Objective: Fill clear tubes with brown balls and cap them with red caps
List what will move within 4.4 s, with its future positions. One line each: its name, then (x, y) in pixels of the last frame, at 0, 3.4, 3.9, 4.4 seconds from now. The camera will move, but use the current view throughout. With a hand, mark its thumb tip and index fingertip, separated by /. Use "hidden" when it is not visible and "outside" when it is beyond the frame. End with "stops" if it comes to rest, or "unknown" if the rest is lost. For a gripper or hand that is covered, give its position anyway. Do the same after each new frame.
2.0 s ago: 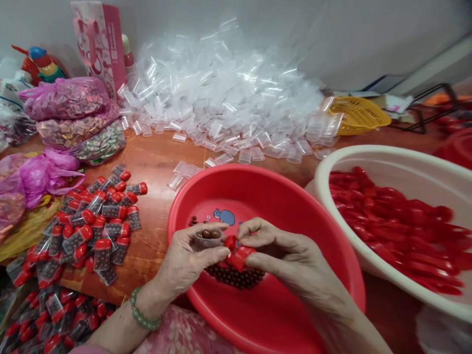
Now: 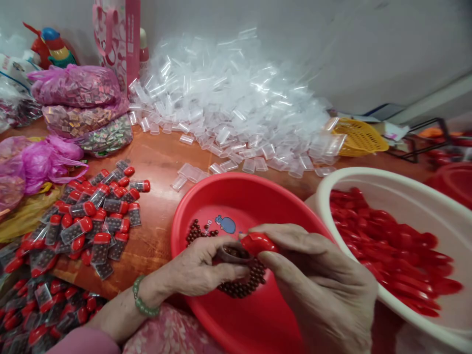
red plastic basin: (267, 270) (265, 243) (260, 240) (260, 240)
left hand: (263, 274)/(264, 264) (169, 223)/(155, 206) (195, 172)/(195, 164) (200, 176)/(202, 169)

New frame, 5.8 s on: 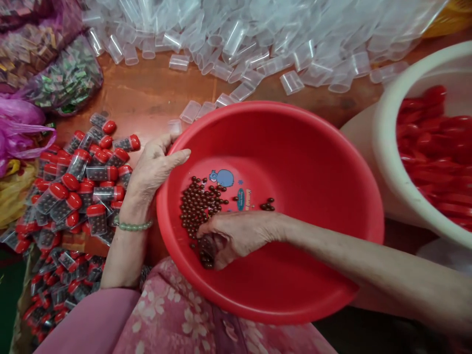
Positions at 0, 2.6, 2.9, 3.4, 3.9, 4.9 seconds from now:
red plastic basin: (269, 211) (272, 222) stops
clear plastic tube: (207, 247) (223, 212) (217, 207) (216, 210) (225, 216) (221, 214)
red cap: hidden hidden (273, 207) (261, 217) (275, 199) (231, 197)
left hand: (198, 152)/(198, 141) (267, 229)/(241, 212) (250, 211)/(232, 200) (253, 222)/(240, 206) (261, 232)/(245, 219) (246, 228)/(253, 211)

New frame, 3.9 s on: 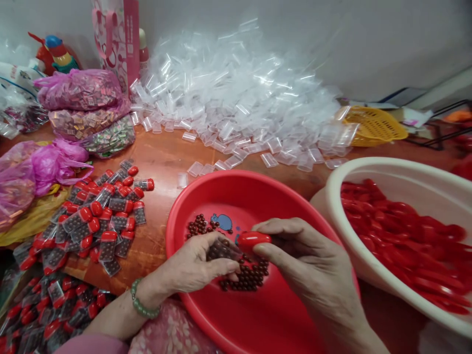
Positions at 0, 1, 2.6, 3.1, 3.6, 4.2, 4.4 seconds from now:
clear plastic tube: (223, 252) (220, 250) (219, 247) (205, 251) (102, 228) hidden hidden
red cap: (254, 240) (227, 236) (223, 235) (209, 232) (113, 224) hidden hidden
left hand: (248, 266)/(238, 257) (238, 263)/(244, 251) (234, 249)/(227, 255) (207, 226)/(207, 242) (102, 220)/(114, 229) (190, 181)/(197, 164) (199, 179)/(201, 165)
right hand: (254, 243)/(261, 237) (230, 239)/(233, 240) (212, 256)/(223, 249) unknown

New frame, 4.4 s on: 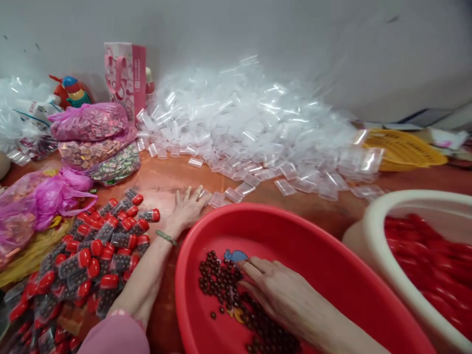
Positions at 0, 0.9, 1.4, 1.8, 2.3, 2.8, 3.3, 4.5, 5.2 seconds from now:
clear plastic tube: hidden (251, 224) (287, 292) (283, 266) (257, 300) (228, 339) (234, 345) (237, 316) (224, 292)
clear plastic tube: hidden hidden (241, 248) (211, 220) (235, 262) (250, 258) hidden (252, 245) (252, 245)
left hand: (209, 209)/(210, 193) (228, 218)/(239, 213) (248, 268)/(264, 266) (233, 236)/(236, 212) (259, 278)/(259, 258) (264, 276)/(263, 264) (275, 268)/(263, 266) (261, 336)/(263, 315) (245, 314)/(243, 293)
right hand: (245, 275)/(239, 272) (292, 281)/(282, 238) (285, 306)/(262, 282) (292, 260)/(291, 269) (295, 302)/(290, 315) (238, 339)/outside outside (260, 271)/(245, 261) (246, 261)/(238, 262)

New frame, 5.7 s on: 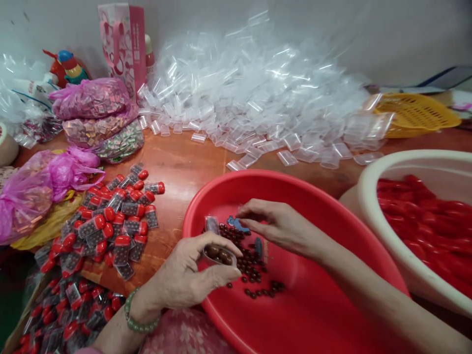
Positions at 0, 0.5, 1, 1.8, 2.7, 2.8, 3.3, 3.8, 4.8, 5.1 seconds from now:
clear plastic tube: (219, 257) (214, 244) (206, 232) (226, 260) (228, 249) (232, 249) (248, 252) (230, 251) (223, 249) (225, 246)
clear plastic tube: (212, 225) (212, 225) (221, 217) (230, 212) stops
red cap: hidden hidden hidden hidden hidden hidden (330, 242) (276, 244) (256, 254) (259, 238)
left hand: (241, 262)/(240, 253) (212, 238)/(230, 249) (200, 228)/(219, 227) (251, 278)/(243, 286) (245, 257)/(248, 249) (250, 257)/(252, 249) (277, 264)/(270, 252) (264, 266)/(253, 250) (255, 260)/(242, 242) (252, 254)/(246, 245)
right hand: (241, 221)/(237, 224) (261, 230)/(257, 233) (216, 228)/(218, 226) (228, 247)/(218, 255) unknown

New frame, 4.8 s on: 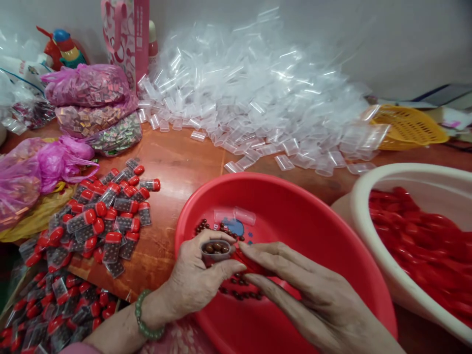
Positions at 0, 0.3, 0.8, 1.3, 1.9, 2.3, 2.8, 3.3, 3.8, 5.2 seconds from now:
clear plastic tube: (216, 252) (218, 249) (221, 259) (226, 259) (226, 263) (218, 296) (209, 303) hidden hidden (150, 240)
clear plastic tube: (223, 215) (223, 215) (223, 215) (223, 215) (223, 215) (223, 215) (223, 215) (224, 216) (233, 219) (213, 273)
red cap: (249, 260) (254, 243) (224, 246) (226, 246) (229, 250) (223, 271) (197, 259) (174, 249) (144, 234) (158, 231)
left hand: (248, 265)/(235, 246) (245, 259)/(239, 248) (260, 273)/(248, 276) (254, 274)/(250, 275) (255, 267)/(249, 286) (212, 250)/(249, 282) unknown
right hand: (255, 273)/(235, 251) (256, 254)/(251, 234) (236, 255)/(223, 246) (241, 251)/(229, 247) (222, 272)/(223, 236) (240, 289)/(219, 249) (218, 300)/(206, 262) (227, 227)/(218, 217) (227, 224)/(221, 213) (204, 258)/(209, 268)

